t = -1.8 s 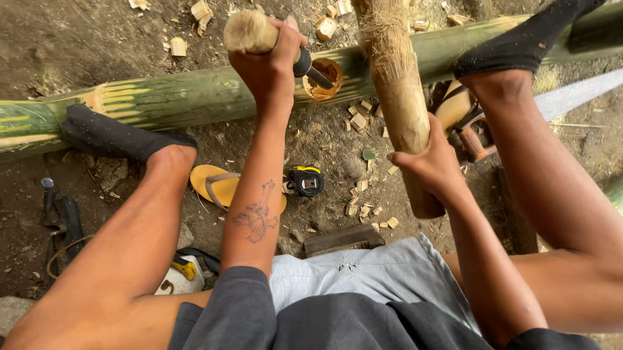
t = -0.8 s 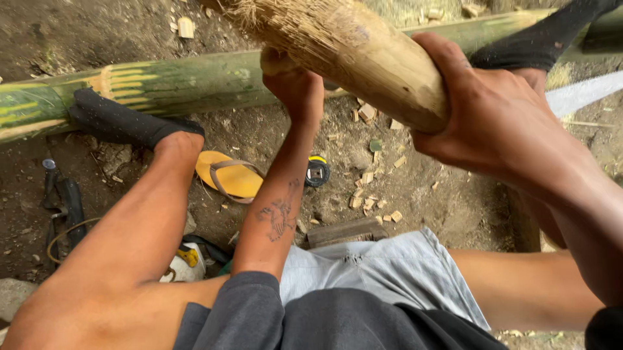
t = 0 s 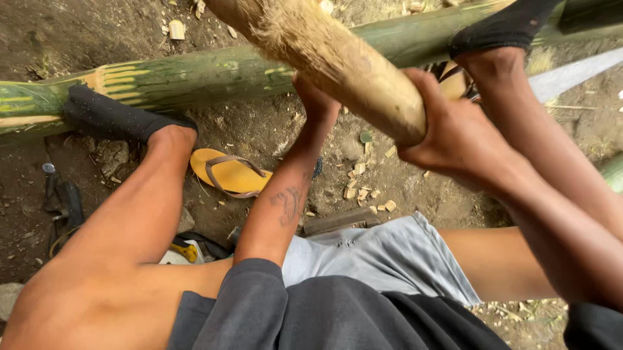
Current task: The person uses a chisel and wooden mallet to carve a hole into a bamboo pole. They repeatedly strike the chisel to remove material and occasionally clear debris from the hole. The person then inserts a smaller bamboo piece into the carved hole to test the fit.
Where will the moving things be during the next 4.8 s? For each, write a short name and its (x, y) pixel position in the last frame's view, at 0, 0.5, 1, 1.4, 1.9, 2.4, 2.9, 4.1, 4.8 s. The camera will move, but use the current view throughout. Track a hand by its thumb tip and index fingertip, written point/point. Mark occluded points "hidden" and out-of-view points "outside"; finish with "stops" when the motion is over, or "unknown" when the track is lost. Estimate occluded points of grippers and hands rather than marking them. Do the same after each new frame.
wooden log mallet: (341, 66) (351, 50) (391, 59) (405, 69) (342, 71) (369, 46) (390, 56) (380, 66) (396, 70)
wooden-handled chisel: hidden hidden (324, 5) (322, 75) (323, 63) (324, 51) (331, 25) (296, 5) (341, 79)
left hand: (331, 56)/(333, 60) (344, 50)/(334, 49) outside (345, 65)/(335, 59) (346, 75)/(335, 67) (353, 44)/(335, 31) (354, 29)/(345, 25) outside/(320, 1) (365, 75)/(349, 73)
right hand: (404, 149)/(408, 68) (393, 144)/(416, 71) (399, 133)/(427, 90) (400, 144)/(429, 98) (377, 171)/(405, 112) (373, 139)/(415, 84) (373, 126)/(405, 95) (373, 161)/(406, 120) (369, 171)/(407, 130)

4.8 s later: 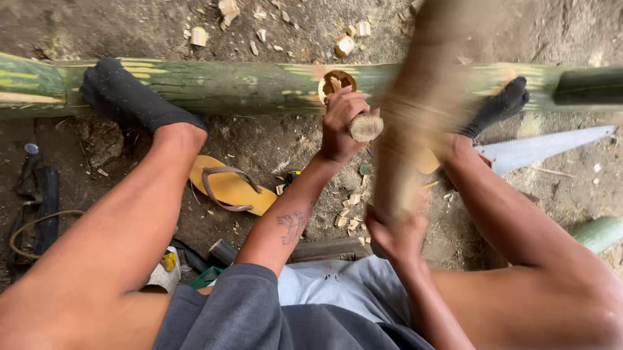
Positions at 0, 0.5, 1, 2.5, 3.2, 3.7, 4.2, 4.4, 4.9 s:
wooden log mallet: (414, 122) (398, 116) (494, 139) (439, 115) (446, 48) (391, 68) (486, 87) (405, 70) (468, 95)
wooden-handled chisel: (356, 117) (341, 40) (361, 125) (341, 45) (344, 39) (345, 106) (333, 46) (338, 55) (332, 47)
left hand: (379, 118)/(365, 113) (363, 34)/(355, 30) (390, 120)/(380, 123) (371, 47)/(338, 14) (364, 30)/(359, 31) (365, 80)/(360, 82) (351, 36)/(350, 41) (355, 51)/(353, 51) (352, 42)/(348, 39)
right hand: (372, 212)/(416, 180) (363, 202)/(398, 175) (398, 226)/(441, 198) (390, 182)/(432, 149) (425, 103)/(486, 5) (405, 145)/(437, 79) (435, 129)/(501, 63) (402, 132)/(444, 65) (431, 155)/(496, 82)

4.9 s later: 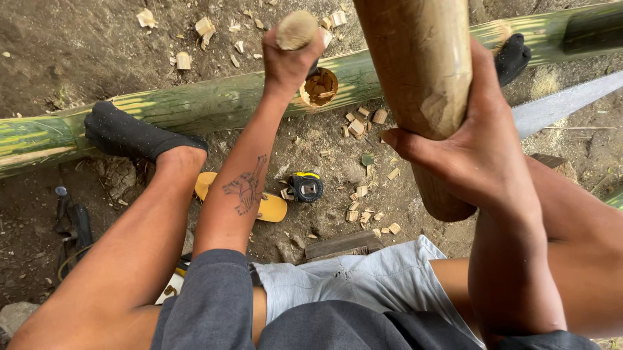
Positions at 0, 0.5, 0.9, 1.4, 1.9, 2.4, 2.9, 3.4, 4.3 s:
wooden log mallet: (423, 68) (380, 50) (374, 70) (435, 82) (388, 52) (374, 71) (513, 83) (394, 65) (369, 77)
wooden-handled chisel: (301, 44) (312, 42) (324, 58) (303, 41) (316, 29) (331, 85) (314, 43) (345, 97) (336, 102)
left hand: (319, 35)/(316, 33) (335, 34)/(332, 32) (351, 55)/(346, 58) (324, 39)/(318, 33) (337, 30)/(335, 32) (346, 63)/(341, 64) (335, 43)/(327, 33) (353, 74)/(344, 73) (365, 92)/(347, 78)
right hand: (398, 138)/(451, 48) (383, 107)/(421, 6) (380, 133)/(412, 63) (403, 141)/(457, 64) (381, 101)/(422, 3) (379, 138)/(409, 65) (449, 142)/(537, 51) (388, 129)/(427, 51) (372, 139)/(402, 60)

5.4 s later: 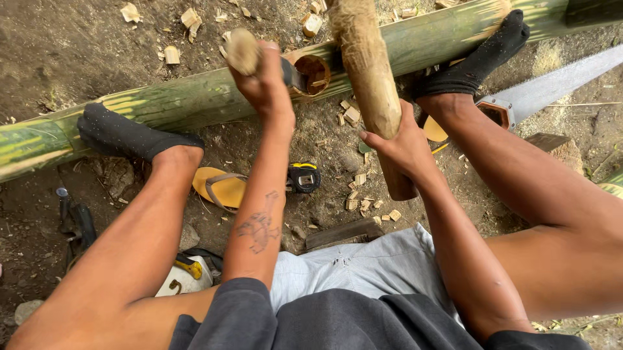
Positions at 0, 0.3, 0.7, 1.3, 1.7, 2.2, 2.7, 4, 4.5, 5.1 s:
wooden log mallet: (370, 78) (371, 80) (376, 84) (367, 62) (437, 82) (402, 93) (453, 117) (417, 93) (513, 166) (388, 98)
wooden-handled chisel: (263, 63) (295, 48) (291, 52) (292, 63) (295, 71) (301, 77) (318, 88) (348, 100) (340, 104) (341, 101)
left hand: (275, 49)/(255, 37) (321, 61)/(294, 35) (317, 44)/(311, 44) (321, 59)/(317, 57) (317, 66)/(315, 66) (328, 78)/(326, 72) (338, 90)/(333, 83) (374, 89)/(363, 90) (375, 92)/(361, 93) (363, 92)/(352, 93)
right hand: (364, 136)/(397, 96) (370, 150)/(396, 115) (371, 151)/(394, 111) (388, 150)/(429, 50) (421, 178)/(510, 81) (386, 184)/(428, 71) (407, 213)/(477, 119) (390, 183)/(432, 126) (414, 206)/(461, 165) (375, 192)/(412, 149)

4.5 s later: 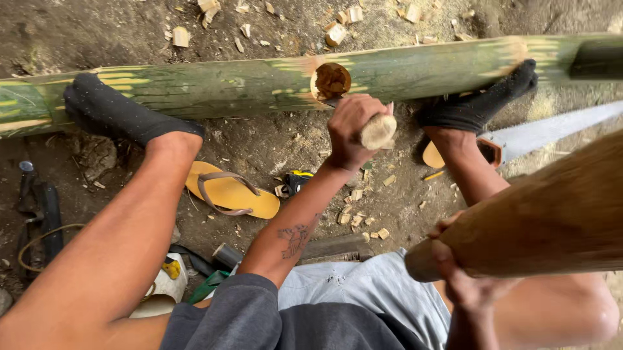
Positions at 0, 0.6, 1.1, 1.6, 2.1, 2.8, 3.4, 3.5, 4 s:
wooden log mallet: (535, 219) (415, 127) (423, 129) (479, 142) (534, 204) (450, 137) (434, 129) (435, 127) (497, 128)
wooden-handled chisel: (363, 122) (362, 119) (354, 133) (390, 113) (365, 120) (353, 130) (370, 124) (364, 109) (383, 130)
left hand: (400, 118)/(386, 116) (387, 115)/(376, 114) (380, 136)/(374, 134) (420, 111)/(410, 107) (392, 111)/(383, 109) (388, 140)/(383, 135) (392, 122)/(387, 113) (388, 129)/(386, 115) (412, 132)/(402, 126)
right hand: (428, 240)/(482, 208) (386, 217)/(429, 180) (376, 211)/(416, 180) (399, 227)/(452, 194) (414, 229)/(460, 203) (389, 227)/(431, 198) (384, 208)/(429, 179) (385, 208)/(427, 182) (406, 221)/(454, 190)

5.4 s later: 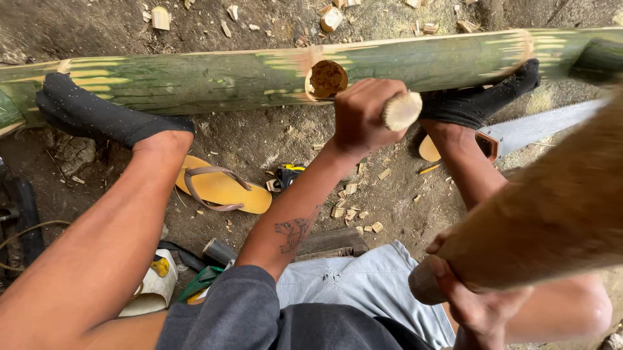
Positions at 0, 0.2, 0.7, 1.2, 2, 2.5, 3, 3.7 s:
wooden log mallet: (540, 219) (428, 119) (420, 127) (404, 124) (409, 130) (426, 129) (483, 146) (486, 137)
wooden-handled chisel: (385, 107) (369, 111) (363, 119) (354, 117) (354, 128) (355, 131) (367, 123) (375, 128)
left hand: (414, 103)/(404, 99) (402, 104)/(386, 101) (396, 115)/(380, 109) (379, 99)/(364, 104) (391, 123)/(376, 124) (389, 143)/(385, 143) (396, 119)/(390, 117) (403, 131)/(396, 121)
right hand: (435, 261)/(479, 222) (399, 227)/(454, 189) (384, 224)/(426, 188) (371, 218)/(413, 182) (366, 221)/(404, 189) (376, 223)/(414, 192) (424, 221)/(443, 196) (415, 234)/(450, 203)

